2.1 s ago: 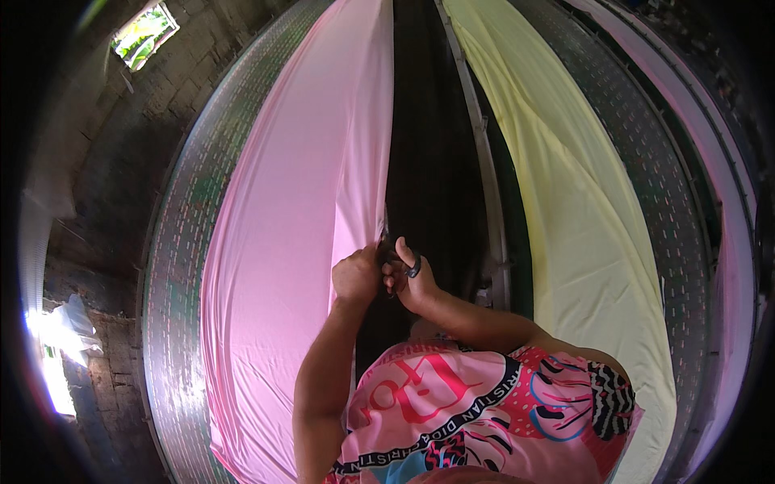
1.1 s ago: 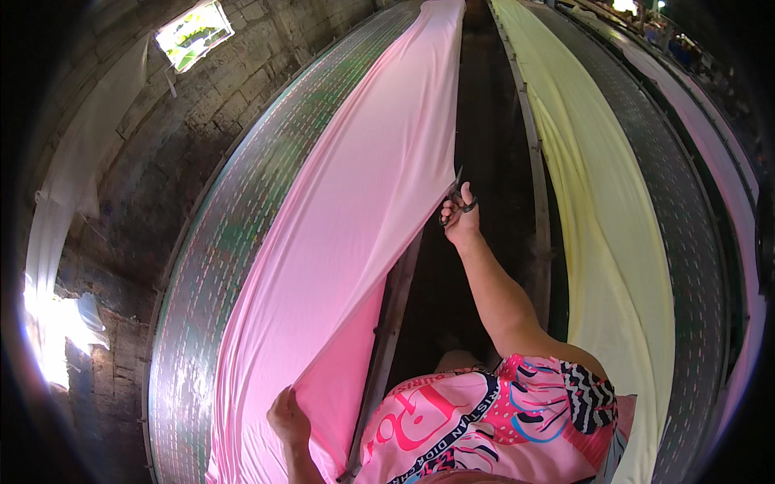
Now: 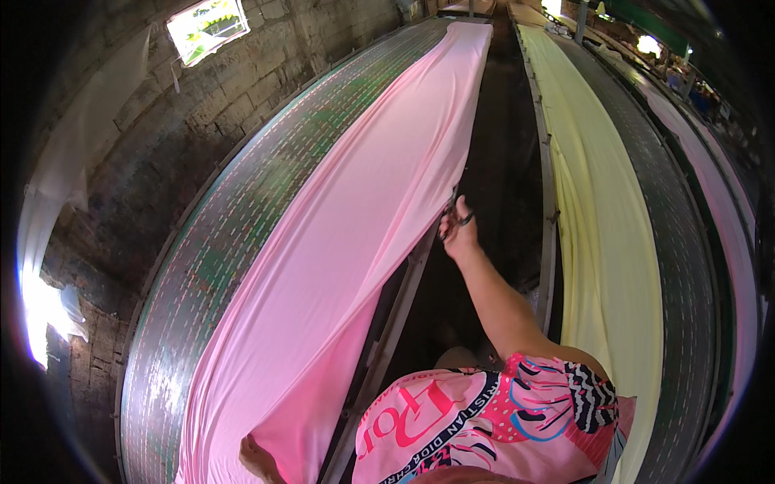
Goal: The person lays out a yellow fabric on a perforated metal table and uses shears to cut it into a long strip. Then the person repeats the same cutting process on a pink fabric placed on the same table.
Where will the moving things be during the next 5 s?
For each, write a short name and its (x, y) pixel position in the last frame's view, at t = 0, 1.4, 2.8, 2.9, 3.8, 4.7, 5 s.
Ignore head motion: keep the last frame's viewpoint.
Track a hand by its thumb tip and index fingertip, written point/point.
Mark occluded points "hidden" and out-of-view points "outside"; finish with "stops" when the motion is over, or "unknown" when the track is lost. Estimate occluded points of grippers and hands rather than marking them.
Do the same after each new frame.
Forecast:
black-handled shears: (453, 207) (457, 233) (485, 108) (485, 108) (478, 130) (477, 129) (474, 123)
long pink fabric: (337, 248) (366, 218) (395, 145) (395, 145) (408, 139) (407, 135) (405, 132)
left hand: (253, 438)/(254, 437) (434, 242)/(433, 242) (342, 251)/(343, 254) (344, 251)/(345, 254) (469, 140)/(468, 133) (468, 133)/(466, 134) (462, 130)/(460, 131)
right hand: (460, 197)/(452, 210) (469, 228)/(459, 241) (493, 100)/(486, 107) (492, 99)/(485, 106) (482, 123)/(476, 133) (484, 125)/(478, 135) (482, 117)/(476, 126)

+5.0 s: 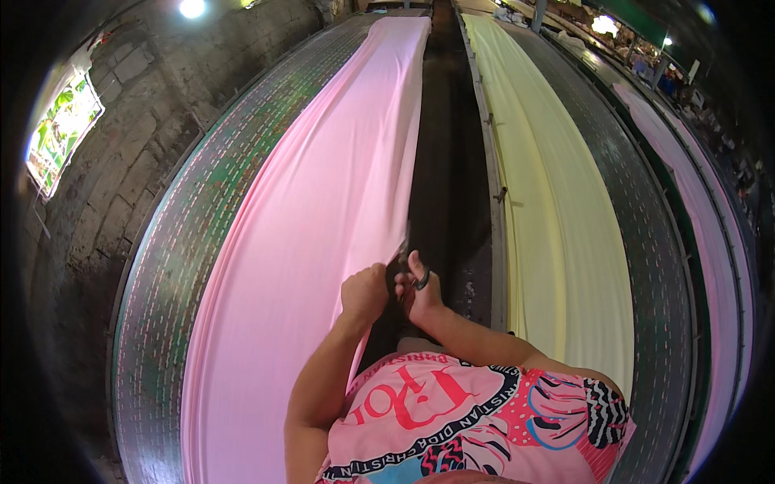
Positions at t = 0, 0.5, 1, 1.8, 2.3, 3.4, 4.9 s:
black-handled shears: (403, 263) (420, 180) (428, 125) (420, 135) (419, 144) (421, 142) (457, 97)
long pink fabric: (303, 248) (321, 209) (334, 162) (339, 143) (352, 125) (362, 129) (378, 113)
left hand: (382, 278)/(379, 278) (339, 298)/(342, 293) (291, 321)/(292, 328) (314, 290)/(311, 295) (412, 153)/(408, 146) (411, 149)/(408, 147) (334, 222)/(334, 225)
right hand: (417, 250)/(407, 265) (431, 165)/(422, 178) (432, 115)/(427, 123) (417, 127)/(419, 138) (419, 139)/(415, 151) (432, 135)/(422, 146) (466, 90)/(457, 96)

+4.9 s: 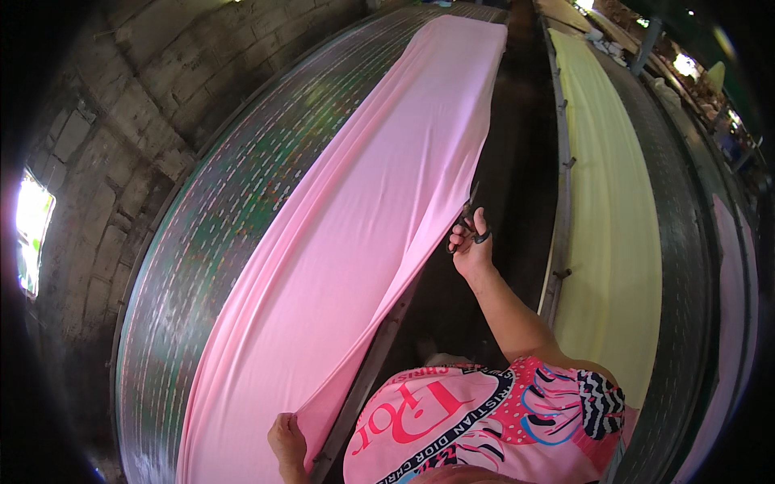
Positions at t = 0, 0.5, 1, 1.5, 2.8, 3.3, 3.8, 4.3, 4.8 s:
black-handled shears: (467, 220) (463, 225) (430, 279) (433, 274) (506, 188) (557, 168) (565, 158) (543, 194) (519, 209)
long pink fabric: (341, 254) (350, 236) (357, 214) (356, 219) (390, 189) (428, 163) (429, 146) (429, 146) (471, 111)
left hand: (292, 418)/(292, 420) (345, 369)/(338, 352) (419, 272)/(417, 267) (421, 256)/(418, 256) (383, 293)/(387, 290) (297, 337)/(299, 334) (310, 312)/(313, 311) (398, 237)/(400, 226) (514, 195)/(516, 190)
right hand: (483, 208)/(468, 218) (479, 216)/(461, 226) (448, 267)/(430, 280) (453, 268)/(424, 280) (523, 179)/(506, 184) (577, 164)/(557, 167) (584, 151)/(567, 163) (556, 193)/(540, 198) (538, 205)/(518, 214)

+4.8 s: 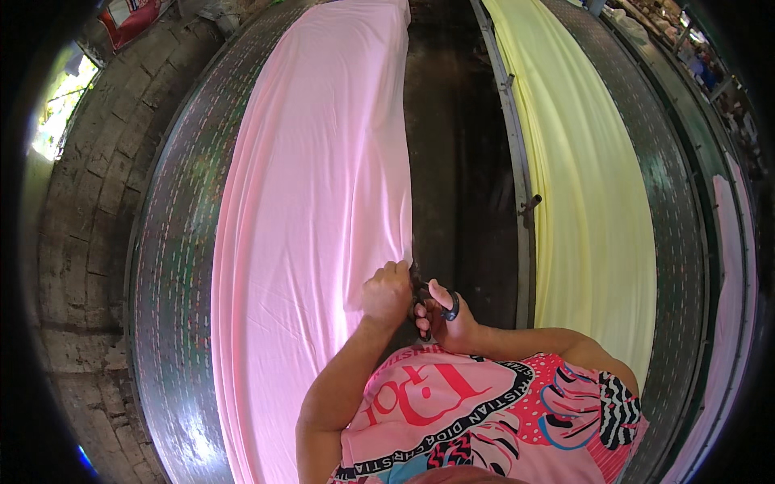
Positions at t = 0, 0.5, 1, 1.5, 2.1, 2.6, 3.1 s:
black-handled shears: (421, 293) (423, 283) (391, 268) (431, 169) (438, 135) (450, 147) (428, 183)
long pink fabric: (309, 242) (306, 254) (294, 255) (311, 192) (308, 196) (318, 197) (335, 149)
left hand: (405, 274)/(403, 268) (404, 260)/(400, 259) (379, 276)/(379, 267) (309, 369)/(315, 358) (249, 394)/(254, 391) (284, 378)/(282, 366) (407, 203)/(403, 187)
right hand: (436, 277)/(424, 295) (448, 269)/(429, 288) (413, 247)/(396, 262) (450, 159)/(430, 178) (450, 121)/(442, 140) (462, 130)/(449, 149) (437, 168)/(427, 186)

